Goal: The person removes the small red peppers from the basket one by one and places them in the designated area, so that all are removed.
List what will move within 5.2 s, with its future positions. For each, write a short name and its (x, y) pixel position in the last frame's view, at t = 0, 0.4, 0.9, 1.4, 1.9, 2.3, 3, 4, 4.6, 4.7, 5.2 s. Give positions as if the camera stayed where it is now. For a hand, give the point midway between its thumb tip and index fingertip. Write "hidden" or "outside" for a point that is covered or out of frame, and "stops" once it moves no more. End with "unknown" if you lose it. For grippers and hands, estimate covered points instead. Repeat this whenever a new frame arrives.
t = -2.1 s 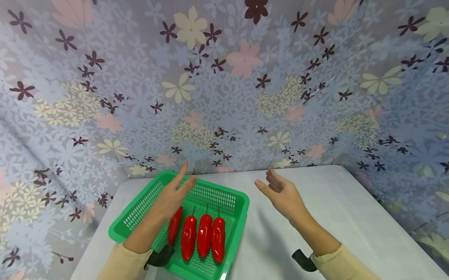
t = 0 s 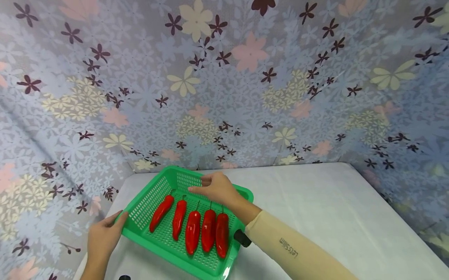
red chili pepper: (179, 219) (179, 219) (179, 219) (173, 222) (176, 221) (177, 221) (179, 214) (187, 195) (207, 183) (211, 181) (242, 173)
right hand: (200, 183) (181, 196) (176, 206) (178, 211) (177, 212) (180, 216) (184, 211) (191, 191) (211, 181) (216, 179) (246, 171)

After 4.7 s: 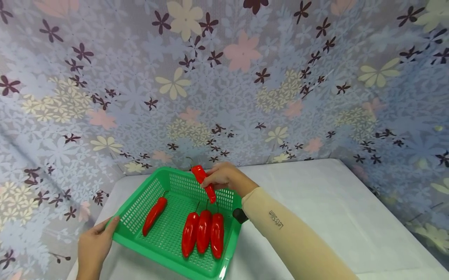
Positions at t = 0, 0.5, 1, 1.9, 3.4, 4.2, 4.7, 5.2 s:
red chili pepper: (205, 183) (237, 173) (277, 175) (284, 192) (289, 201) (278, 207) stops
right hand: (209, 180) (240, 171) (278, 173) (287, 190) (289, 195) (292, 190) (293, 180) (283, 175)

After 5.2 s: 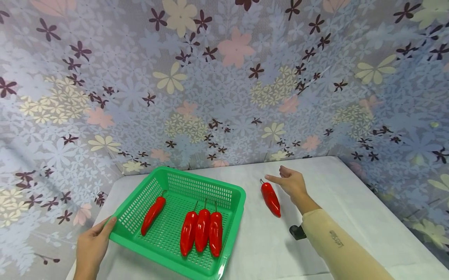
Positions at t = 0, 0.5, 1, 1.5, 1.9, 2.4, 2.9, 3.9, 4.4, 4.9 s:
red chili pepper: (188, 233) (188, 233) (188, 233) (188, 233) (188, 233) (188, 233) (188, 233) (184, 233) (181, 235) (178, 225)
right hand: (280, 170) (265, 165) (246, 160) (226, 161) (208, 171) (192, 196) (189, 209) (188, 227) (186, 229) (185, 224)

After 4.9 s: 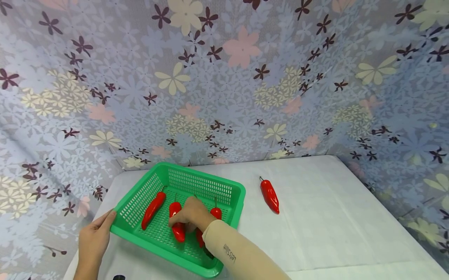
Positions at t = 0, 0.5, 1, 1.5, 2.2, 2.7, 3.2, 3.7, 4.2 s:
red chili pepper: (177, 222) (180, 208) (179, 185) (188, 164) (218, 155) (236, 152) (271, 164) (290, 187) (293, 192)
right hand: (184, 221) (187, 211) (184, 188) (193, 167) (222, 156) (240, 153) (277, 164) (297, 189) (301, 194)

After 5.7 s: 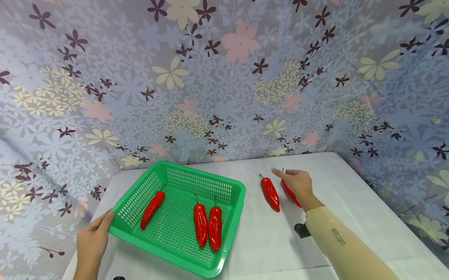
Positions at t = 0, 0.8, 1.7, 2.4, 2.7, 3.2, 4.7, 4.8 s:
right hand: (286, 172) (249, 166) (224, 175) (210, 200) (203, 203) (198, 197) (197, 220) (197, 218)

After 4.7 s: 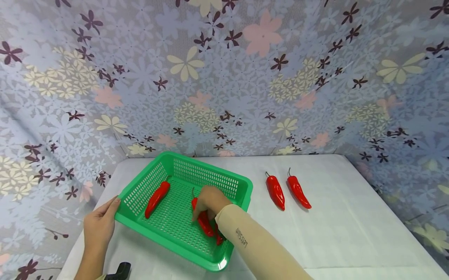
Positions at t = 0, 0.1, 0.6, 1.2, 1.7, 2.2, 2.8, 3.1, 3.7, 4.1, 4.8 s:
red chili pepper: (202, 218) (201, 217) (206, 204) (218, 186) (242, 172) (273, 174) (308, 188) (317, 192) (325, 196) (324, 195) (320, 195)
right hand: (204, 214) (203, 213) (207, 199) (222, 174) (245, 170) (275, 173) (311, 185) (321, 188) (329, 191) (328, 189) (331, 185)

